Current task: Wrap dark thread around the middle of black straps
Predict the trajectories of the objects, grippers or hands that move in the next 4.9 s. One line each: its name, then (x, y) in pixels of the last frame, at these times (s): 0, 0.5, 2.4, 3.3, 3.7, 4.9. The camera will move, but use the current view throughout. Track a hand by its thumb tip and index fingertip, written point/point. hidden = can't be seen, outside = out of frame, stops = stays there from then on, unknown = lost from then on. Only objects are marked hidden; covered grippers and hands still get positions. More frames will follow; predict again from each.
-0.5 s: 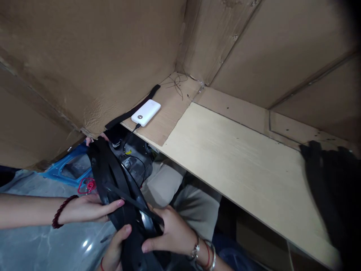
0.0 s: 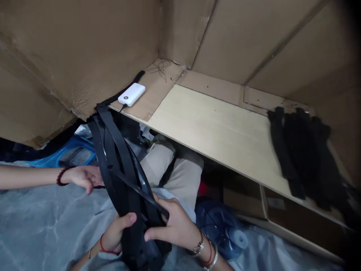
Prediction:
long black strap: (162, 212) (256, 196) outside (316, 211) (294, 221) (206, 155)
bunch of black straps: (125, 192) (214, 144) (314, 147) (293, 148) stops
right hand: (142, 245)/(141, 205) (225, 199)/(223, 174) outside (299, 198)/(297, 183) (289, 208)/(266, 202) (269, 205)/(263, 201)

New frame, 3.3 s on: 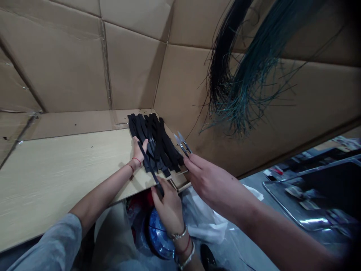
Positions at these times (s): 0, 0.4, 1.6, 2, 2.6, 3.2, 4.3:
long black strap: (160, 190) (154, 212) (84, 212) (74, 219) (64, 218) (53, 223) (46, 220)
small thread snips: (183, 145) (183, 145) (183, 145) (183, 145) (125, 173) (124, 162) hidden
left hand: (147, 140)/(142, 134) (137, 157)/(141, 153) (71, 178)/(81, 186) (64, 177)/(71, 184) (61, 177)/(68, 185) (58, 179)/(66, 184) (57, 177)/(65, 175)
right hand: (151, 189)/(148, 178) (146, 208)/(142, 210) (142, 214)/(142, 210) (171, 210)/(167, 205) (129, 174)/(132, 180) (126, 168)/(132, 167) (65, 173)/(75, 171)

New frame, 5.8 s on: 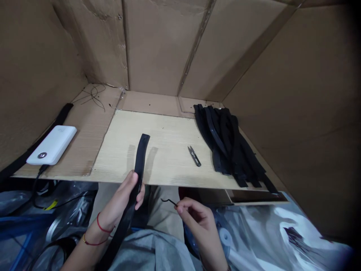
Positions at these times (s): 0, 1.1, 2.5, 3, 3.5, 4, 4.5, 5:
long black strap: (131, 205) (149, 219) (155, 216) (155, 213) (156, 210) (152, 208) (152, 215) (156, 246)
piece of dark thread: (170, 201) (161, 214) (162, 199) (162, 199) (161, 201) (166, 203) (166, 208) (170, 228)
left hand: (141, 174)/(141, 183) (160, 199)/(169, 186) (165, 202)/(172, 193) (166, 202)/(172, 194) (164, 199)/(171, 194) (157, 194)/(164, 186) (158, 202)/(168, 194) (163, 249)/(171, 220)
right hand: (176, 204)/(175, 211) (166, 211)/(160, 214) (166, 199)/(162, 194) (166, 199)/(163, 199) (165, 200)/(163, 201) (172, 206)/(170, 204) (169, 205)/(171, 213) (167, 223)/(172, 225)

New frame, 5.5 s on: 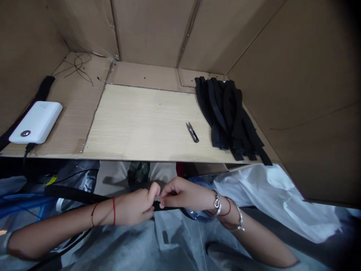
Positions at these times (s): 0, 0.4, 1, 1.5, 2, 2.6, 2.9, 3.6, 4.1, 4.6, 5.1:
long black strap: (147, 205) (140, 199) (137, 216) (142, 201) (146, 192) (154, 190) (157, 197) (155, 230) (145, 204) (139, 194) (146, 194)
piece of dark thread: (160, 202) (161, 200) (168, 209) (156, 206) (160, 205) (168, 206) (175, 208) (165, 217) (164, 200) (175, 192) (165, 204)
left hand: (151, 208)/(156, 199) (152, 197)/(153, 189) (142, 217)/(144, 209) (152, 204)/(154, 194) (156, 186)/(148, 182) (160, 183)/(147, 180) (161, 191)/(148, 186) (160, 232)/(163, 218) (156, 205)/(159, 198) (147, 195)/(154, 191) (156, 195)/(162, 191)
right hand: (161, 203)/(159, 210) (168, 202)/(164, 212) (180, 202)/(193, 215) (158, 203)/(155, 215) (162, 212)/(163, 231) (175, 215)/(173, 233) (183, 204)/(185, 221) (166, 205)/(169, 214) (169, 202)/(164, 209) (186, 195)/(190, 207) (168, 207)/(172, 219)

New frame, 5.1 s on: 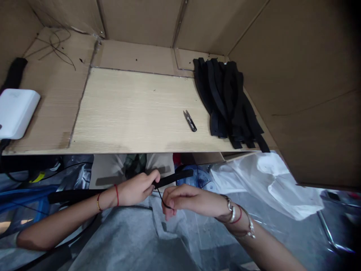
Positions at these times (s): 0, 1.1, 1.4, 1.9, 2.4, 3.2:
long black strap: (142, 187) (151, 195) (151, 195) (154, 192) (153, 191) (158, 215)
piece of dark thread: (161, 198) (163, 185) (162, 191) (160, 199) (166, 195) (172, 207)
left hand: (152, 186)/(159, 183) (166, 197)/(166, 190) (166, 199)/(163, 203) (166, 188)/(160, 180) (160, 187)/(155, 179) (151, 206)/(152, 221)
right hand: (165, 201)/(169, 212) (163, 172)/(163, 181) (159, 176)/(158, 186) (162, 212)/(165, 229) (169, 196)/(176, 213) (179, 197)/(173, 198)

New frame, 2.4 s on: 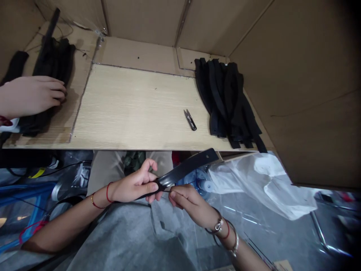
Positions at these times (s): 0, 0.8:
long black strap: (153, 187) (158, 209)
piece of dark thread: (165, 191) (172, 202)
left hand: (160, 183)/(155, 175) (152, 201)/(153, 214)
right hand: (169, 192)/(174, 209) (179, 193)/(173, 193)

